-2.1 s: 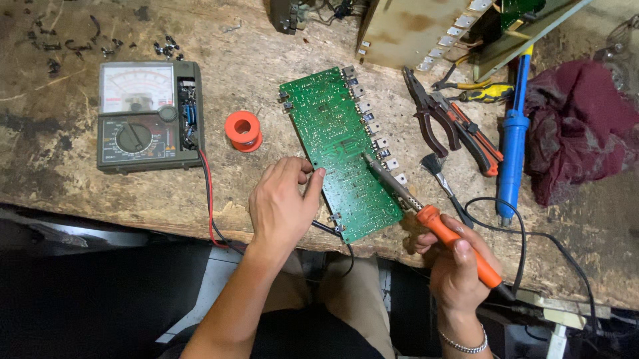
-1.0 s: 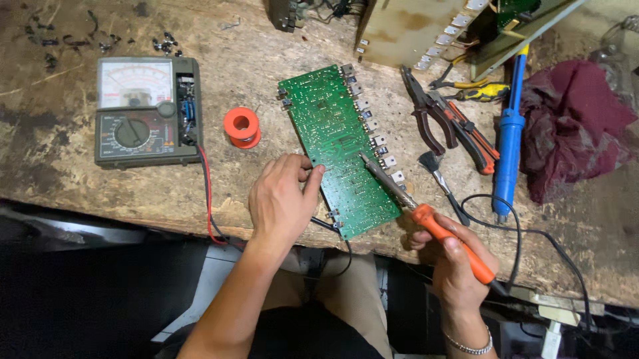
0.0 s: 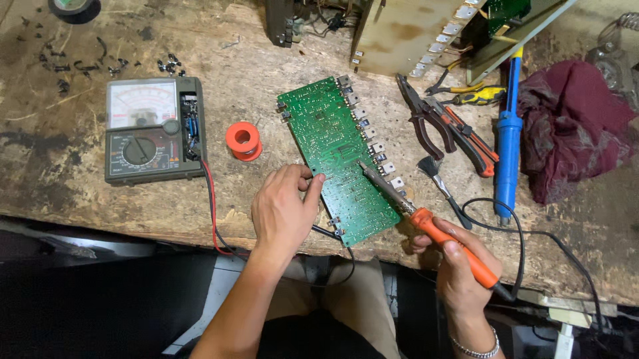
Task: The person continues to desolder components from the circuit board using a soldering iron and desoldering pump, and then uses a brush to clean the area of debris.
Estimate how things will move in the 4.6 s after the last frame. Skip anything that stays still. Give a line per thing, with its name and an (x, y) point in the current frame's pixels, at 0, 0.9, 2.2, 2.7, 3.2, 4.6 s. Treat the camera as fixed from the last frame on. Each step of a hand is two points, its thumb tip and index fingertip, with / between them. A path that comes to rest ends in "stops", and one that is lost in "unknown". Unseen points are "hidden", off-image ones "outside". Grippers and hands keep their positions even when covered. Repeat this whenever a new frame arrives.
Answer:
green circuit board: (338, 161) (338, 160) (372, 148) (378, 149) (358, 151) (360, 156)
orange-handled soldering iron: (424, 220) (423, 221) (439, 189) (429, 195) (441, 200) (455, 215)
left hand: (320, 177)/(309, 179) (319, 176)/(309, 180) (368, 166)/(365, 165) (352, 172)/(356, 163) (341, 181)/(338, 179) (340, 182)/(335, 184)
right hand: (449, 242)/(440, 222) (445, 245)/(437, 224) (403, 220)/(436, 205) (394, 230)/(423, 212) (418, 248)/(437, 217) (487, 241)/(467, 216)

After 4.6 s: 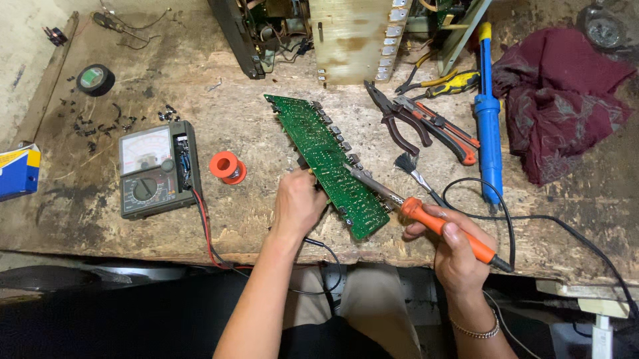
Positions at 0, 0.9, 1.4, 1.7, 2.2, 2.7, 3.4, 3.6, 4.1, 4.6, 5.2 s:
green circuit board: (327, 166) (305, 180) stops
orange-handled soldering iron: (414, 209) (455, 187) (528, 107) (549, 133) (473, 218) (257, 280) (386, 231) (386, 228) (384, 225) (387, 225) (411, 228)
blue desoldering pump: (487, 110) (487, 110) (487, 110) (503, 109) (327, 212) (325, 349) (172, 189) (159, 128) (227, 113) (250, 119) (221, 123)
left hand: (320, 192)/(317, 195) (230, 144)/(224, 153) (217, 123)/(212, 110) (278, 152)/(276, 134) (339, 256)/(314, 273) (309, 352)/(304, 325) (173, 210)/(153, 165) (170, 126)/(153, 118) (211, 108)/(223, 89) (217, 126)/(233, 91) (180, 129)/(203, 97)
right hand: (446, 232)/(429, 209) (475, 221)/(468, 192) (480, 154)/(501, 127) (492, 167)/(520, 144) (457, 262)/(463, 255) (283, 354)/(270, 313) (408, 262)/(406, 235) (408, 255)/(404, 233) (407, 249)/(403, 227) (410, 248)/(404, 228) (439, 259)/(434, 233)

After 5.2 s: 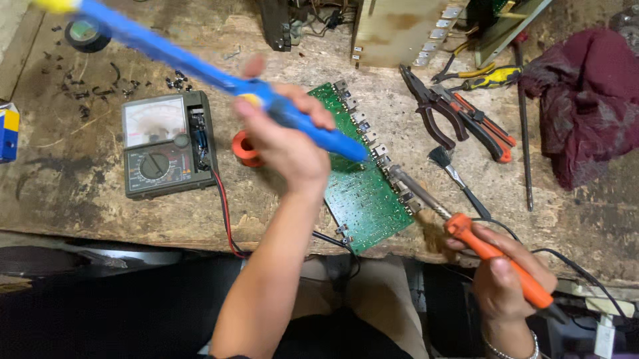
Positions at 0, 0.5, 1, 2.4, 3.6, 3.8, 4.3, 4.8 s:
orange-handled soldering iron: (460, 226) (410, 239) (365, 266) (429, 222) (460, 230) (496, 225) (358, 280) (440, 218)
blue desoldering pump: (258, 98) (340, 322) (373, 332) (276, 81) (257, 89) (239, 164) (293, 331) (201, 123)
left hand: (239, 101)/(262, 64) (335, 344)/(346, 305) (376, 325)/(371, 292) (252, 94)/(285, 55) (241, 110)/(266, 65) (276, 209)/(285, 152) (373, 324)/(372, 303) (184, 156)/(246, 98)
right hand: (495, 260)/(484, 233) (479, 297)/(431, 250) (405, 329)/(373, 285) (456, 249)/(447, 231) (492, 263)/(482, 238) (539, 274)/(522, 234) (404, 325)/(368, 293) (471, 242)/(459, 221)

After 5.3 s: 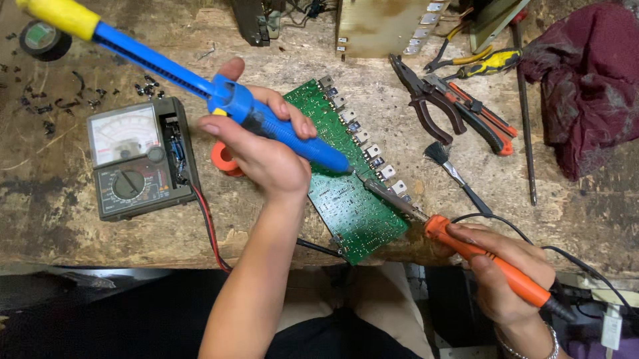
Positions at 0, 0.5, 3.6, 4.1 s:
green circuit board: (337, 175) (337, 175) (337, 175) (334, 160)
blue desoldering pump: (232, 102) (258, 105) (539, 125) (539, 125)
left hand: (203, 124)/(240, 63) (239, 126)/(266, 72) (216, 104)/(221, 90) (236, 164)/(250, 166)
right hand: (479, 256)/(461, 233) (476, 250)/(459, 233) (533, 186)/(520, 168) (369, 251)/(373, 210)

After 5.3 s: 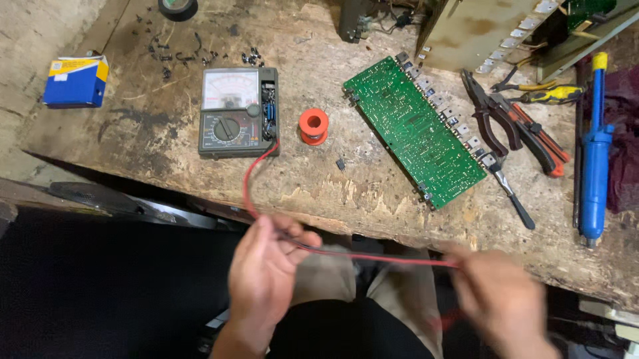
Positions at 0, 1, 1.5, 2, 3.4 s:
black multimeter probe: hidden (392, 184) (378, 177) stops
red multimeter probe: hidden (292, 177) (318, 190) (319, 192) (322, 194)
left hand: (261, 223)/(286, 228) (313, 176)/(318, 165) (336, 185)/(338, 178) stops
right hand: (462, 280)/(451, 258) (363, 179)/(358, 178) (356, 178)/(355, 171) stops

